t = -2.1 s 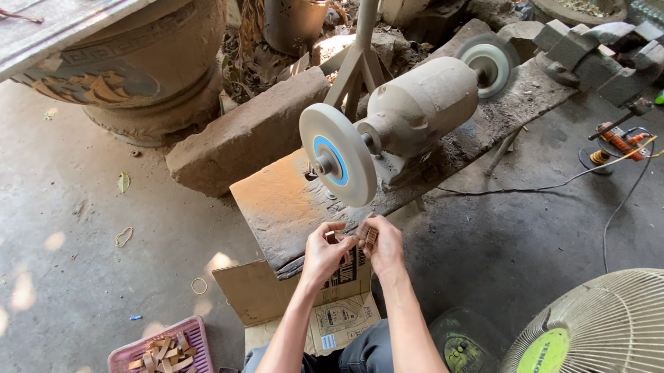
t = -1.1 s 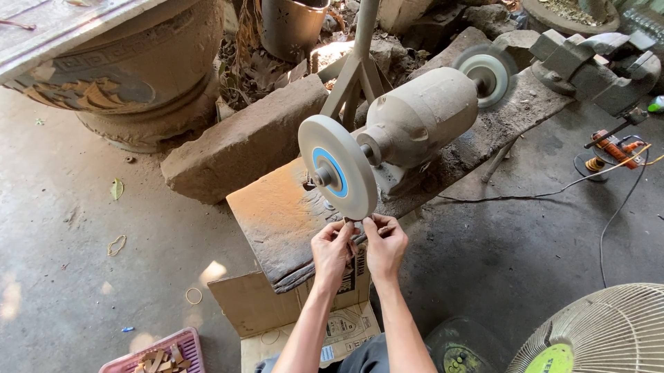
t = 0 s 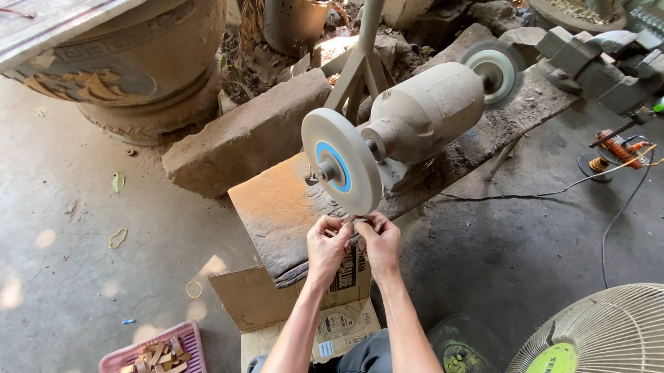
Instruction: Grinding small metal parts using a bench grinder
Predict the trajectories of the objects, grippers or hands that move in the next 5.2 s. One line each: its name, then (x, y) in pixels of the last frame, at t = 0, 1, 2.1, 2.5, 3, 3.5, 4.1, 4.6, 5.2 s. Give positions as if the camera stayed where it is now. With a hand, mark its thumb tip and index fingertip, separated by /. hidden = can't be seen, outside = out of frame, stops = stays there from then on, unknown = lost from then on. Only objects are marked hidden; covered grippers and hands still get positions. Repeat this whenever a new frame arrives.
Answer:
handful of small curved metal parts: (356, 225) (348, 230) (355, 229) (348, 227) (353, 230) (342, 252) (358, 222) (348, 224) (355, 226)
left hand: (349, 224)/(345, 227) (345, 232)/(343, 226) (348, 229)/(346, 229) (342, 232)/(339, 235) (351, 234)/(344, 235) (327, 227)/(339, 256) (342, 223)/(344, 227) (340, 227)/(339, 232) (349, 225)/(345, 226)
right hand: (356, 220)/(355, 219) (350, 237)/(349, 229) (355, 225)/(354, 226) (346, 231)/(345, 226) (347, 226)/(352, 229) (329, 267)/(336, 266) (352, 219)/(359, 221) (347, 216)/(355, 219) (355, 218)/(357, 225)

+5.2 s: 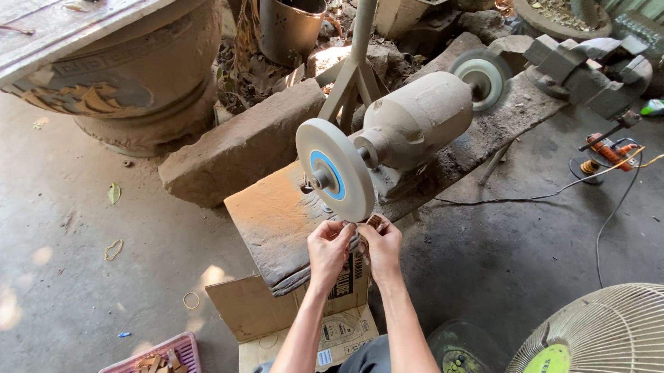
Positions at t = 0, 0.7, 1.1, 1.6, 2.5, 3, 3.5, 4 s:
handful of small curved metal parts: (358, 228) (363, 226) (358, 232) (370, 228) (362, 229) (358, 231) (355, 249) (342, 246)
left hand: (352, 227)/(348, 228) (351, 226)/(346, 231) (346, 234)/(342, 223) (355, 223)/(354, 225) (352, 227)/(348, 229) (347, 229)/(342, 233) (299, 219)/(311, 225) (289, 216)/(303, 222)
right hand: (358, 220)/(360, 227) (358, 221)/(360, 223) (349, 235)/(354, 240) (368, 222)/(372, 221) (359, 231)/(356, 223) (355, 232)/(352, 224) (348, 231)/(356, 235) (338, 243)/(345, 242)

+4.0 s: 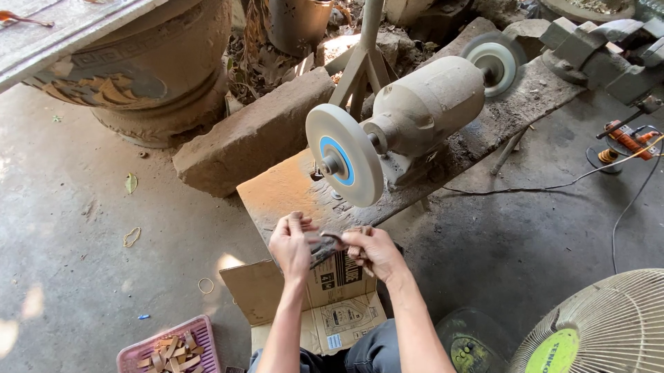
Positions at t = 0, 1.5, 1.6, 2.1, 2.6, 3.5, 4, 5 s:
handful of small curved metal parts: (345, 239) (351, 221) (353, 223) (368, 219) (364, 221) (365, 226) (374, 238) (350, 222)
left hand: (292, 210)/(306, 216) (335, 224)/(328, 213) (342, 226)/(336, 222) (356, 218)/(350, 222) (351, 218)/(346, 224) (357, 228)/(355, 217) (335, 218)/(334, 213) (342, 225)/(336, 219)
right hand: (341, 236)/(348, 235) (345, 214)/(357, 220) (353, 218)/(360, 223) (358, 218)/(363, 212) (353, 221)/(357, 215) (354, 225)/(361, 225) (362, 220)/(371, 227) (347, 217)/(350, 215)

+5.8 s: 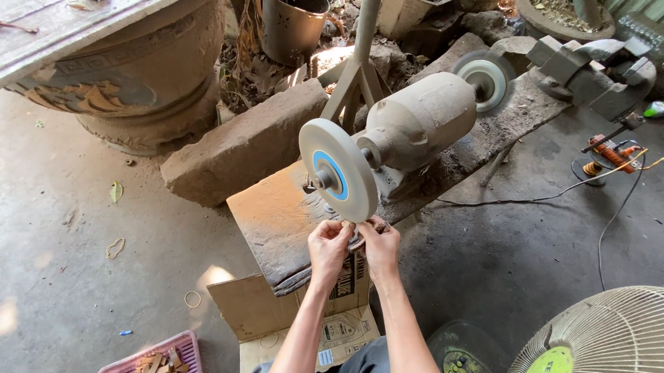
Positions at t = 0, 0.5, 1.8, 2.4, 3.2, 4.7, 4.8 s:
left hand: (351, 223)/(347, 226) (347, 227)/(342, 229) (339, 228)/(341, 227) (360, 221)/(358, 225) (342, 229)/(339, 225) (341, 228)/(336, 230) (345, 238)/(340, 235)
right hand: (353, 220)/(353, 217) (349, 223)/(349, 223) (358, 227)/(365, 226) (369, 215)/(373, 212) (357, 224)/(358, 222) (341, 225)/(341, 225) (344, 227)/(346, 229)

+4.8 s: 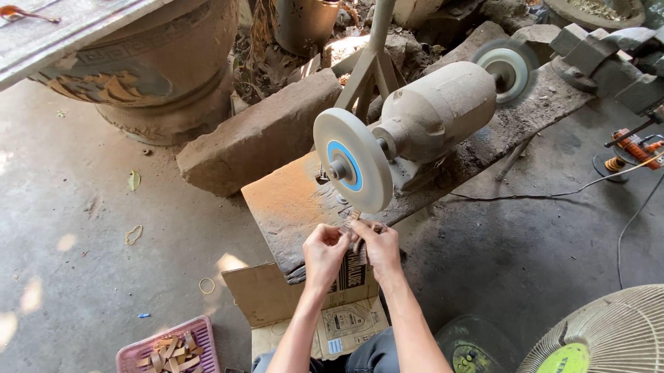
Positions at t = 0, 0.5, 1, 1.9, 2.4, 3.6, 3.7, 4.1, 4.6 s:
handful of small curved metal parts: (359, 230) (362, 227) (358, 222) (362, 223) (356, 226) outside outside hidden hidden
handful of dark curved metal parts: hidden hidden hidden hidden hidden outside outside outside (181, 353)
left hand: (351, 236)/(346, 233) (341, 228)/(339, 224) (351, 220)/(349, 222) (358, 224)/(353, 227) (348, 230)/(346, 232) outside/(192, 369) outside outside outside/(224, 364)
right hand: (350, 224)/(352, 226) (359, 230)/(365, 225) (358, 215)/(357, 223) (359, 224)/(356, 216) (349, 226)/(349, 235) (251, 340)/(249, 320) (270, 331)/(268, 315) (323, 301)/(317, 285) (341, 307)/(331, 290)

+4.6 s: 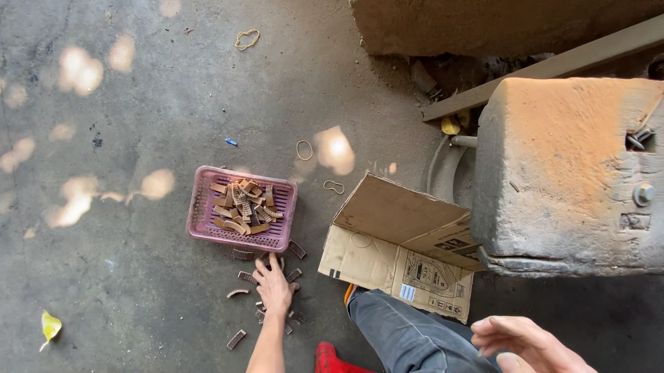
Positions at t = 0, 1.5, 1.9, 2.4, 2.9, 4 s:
left hand: (294, 290)/(271, 253) outside/(525, 345) (570, 355)/(600, 334) outside/(628, 336) outside (603, 370)/(614, 346)
right hand: (501, 358)/(492, 321) outside outside outside outside outside

